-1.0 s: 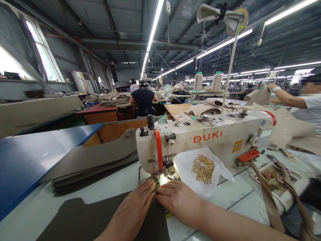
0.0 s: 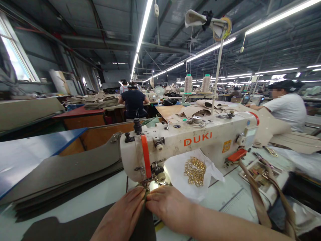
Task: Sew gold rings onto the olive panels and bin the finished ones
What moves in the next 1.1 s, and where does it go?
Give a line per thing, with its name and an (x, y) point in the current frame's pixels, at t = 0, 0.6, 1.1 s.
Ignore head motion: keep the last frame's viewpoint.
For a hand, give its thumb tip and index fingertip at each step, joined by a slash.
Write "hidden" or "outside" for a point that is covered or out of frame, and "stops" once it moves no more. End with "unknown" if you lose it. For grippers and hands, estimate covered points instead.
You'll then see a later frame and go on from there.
single olive fabric panel: (86, 226) (85, 230) outside
right hand: (149, 214)/(151, 213) (149, 214)/(150, 212) (145, 223)/(146, 221)

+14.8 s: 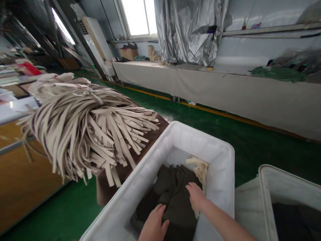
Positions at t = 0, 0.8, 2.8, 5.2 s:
thick stack of olive panels: (177, 201) (177, 200) (184, 197) (170, 208)
left hand: (164, 223)/(165, 207) (172, 231)/(171, 213) (185, 212)/(184, 209) (162, 224)/(165, 215)
right hand: (187, 195)/(185, 189) (177, 187)/(171, 184) (179, 208)/(187, 194) (180, 206)/(174, 214)

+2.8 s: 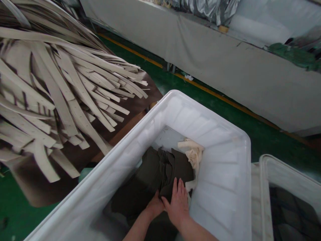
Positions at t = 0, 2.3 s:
thick stack of olive panels: (172, 182) (155, 197)
left hand: (171, 198)/(170, 193) (143, 221)/(148, 206)
right hand: (165, 196)/(176, 179) (167, 194)/(158, 200)

